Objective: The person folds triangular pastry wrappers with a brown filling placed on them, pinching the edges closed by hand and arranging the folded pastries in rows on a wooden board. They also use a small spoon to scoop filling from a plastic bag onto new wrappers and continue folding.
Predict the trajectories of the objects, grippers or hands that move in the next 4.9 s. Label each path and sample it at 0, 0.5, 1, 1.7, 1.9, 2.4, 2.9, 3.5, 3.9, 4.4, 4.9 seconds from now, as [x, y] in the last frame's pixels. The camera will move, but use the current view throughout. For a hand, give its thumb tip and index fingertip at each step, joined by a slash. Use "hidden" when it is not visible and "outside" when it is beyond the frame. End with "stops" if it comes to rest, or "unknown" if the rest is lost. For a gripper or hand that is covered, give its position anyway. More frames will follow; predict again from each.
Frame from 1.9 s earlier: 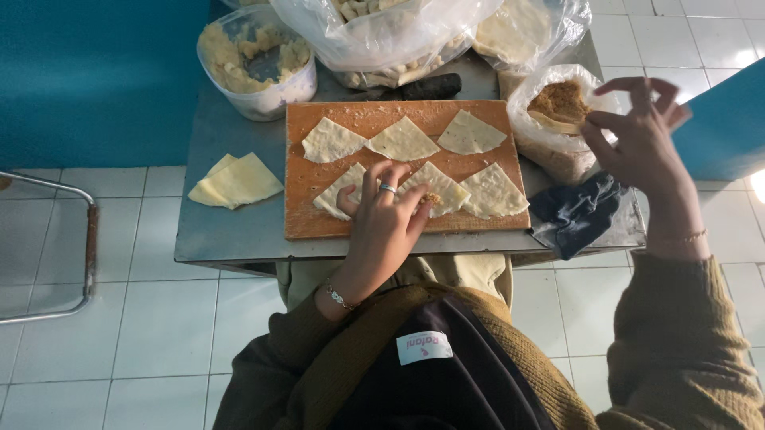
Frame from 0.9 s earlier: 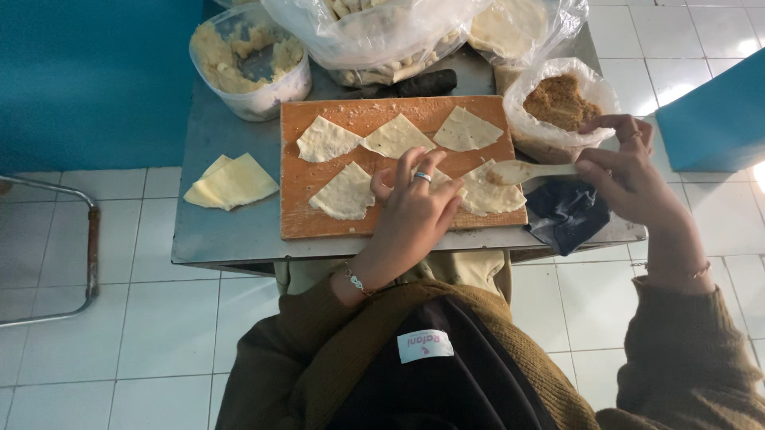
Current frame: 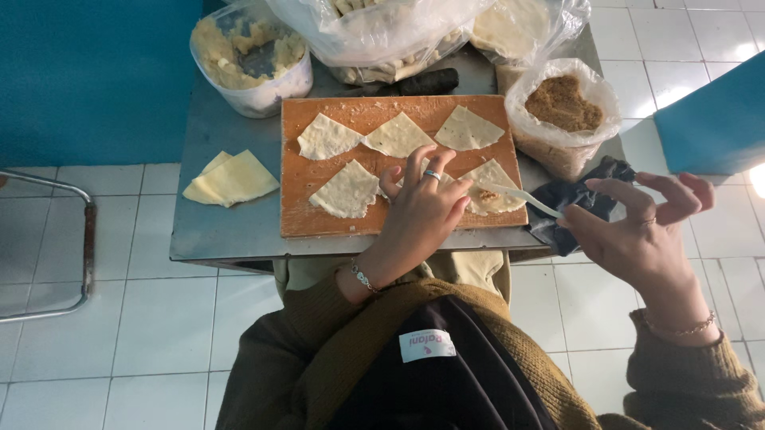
small cream plastic spoon: [519, 195] [586, 146] [575, 123] [545, 171] [532, 182] [531, 184] [532, 143] [501, 130] [519, 120] [585, 124] [586, 110]
left hand: [466, 200]/[469, 184] [470, 196]/[470, 183] [464, 196]/[462, 189] [468, 197]/[480, 178] [467, 204]/[491, 184] [469, 205]/[487, 191] [454, 177]/[464, 160] [438, 149]/[453, 137] [434, 150]/[450, 133] [449, 144]/[450, 130] [427, 154]/[428, 133]
right hand: [572, 222]/[579, 232] [640, 176]/[643, 180] [593, 124]/[588, 119] [592, 175]/[591, 178] [572, 187]/[577, 186] [573, 189]/[577, 186] [573, 147]/[578, 147] [533, 145]/[549, 146] [567, 135]/[571, 138] [590, 135]/[589, 130] [635, 109]/[630, 124]

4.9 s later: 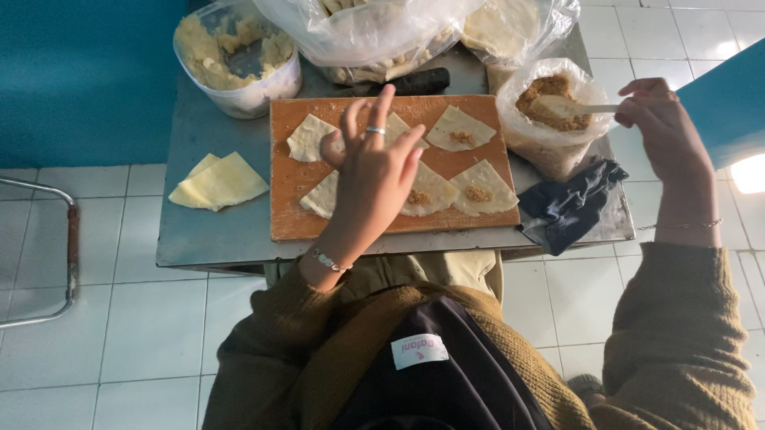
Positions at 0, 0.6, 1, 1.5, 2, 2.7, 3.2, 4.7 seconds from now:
small cream plastic spoon: [575, 109] [414, 158] [374, 187] [378, 179] [431, 129] [430, 133] [559, 109] [360, 121]
left hand: [419, 154]/[420, 133] [316, 198]/[331, 180] [328, 213]/[339, 195] [323, 213]/[337, 193] [326, 212]/[337, 197] [327, 211]/[339, 196] [328, 190]/[330, 184] [314, 156]/[323, 139]
right hand: [623, 108]/[618, 123] [454, 153]/[454, 151] [409, 191]/[411, 185] [414, 176]/[418, 174] [468, 134]/[476, 139] [473, 141]/[467, 149] [578, 117]/[587, 125] [391, 115]/[397, 113]

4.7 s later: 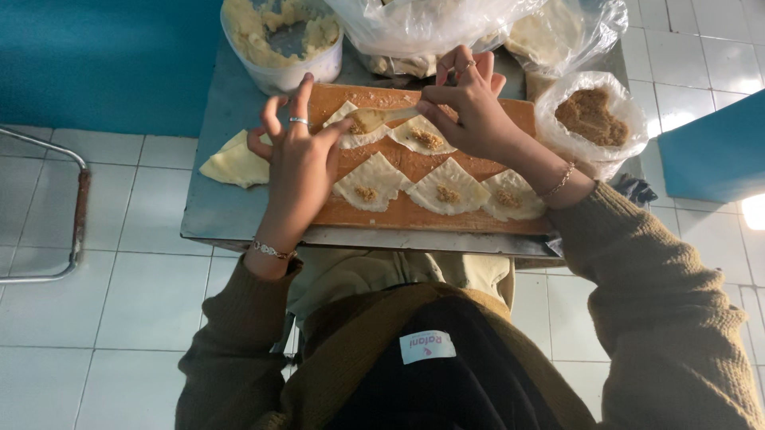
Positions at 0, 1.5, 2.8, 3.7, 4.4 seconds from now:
small cream plastic spoon: [388, 115] [385, 114] [588, 127] stops
left hand: [338, 144]/[349, 129] [339, 149]/[347, 133] [395, 201]/[387, 187] [415, 195]/[414, 186] [421, 191]/[431, 175]
right hand: [420, 111]/[425, 110] [417, 111]/[425, 110] [596, 148]/[606, 132] [457, 201]/[463, 180] [455, 198]/[465, 173]

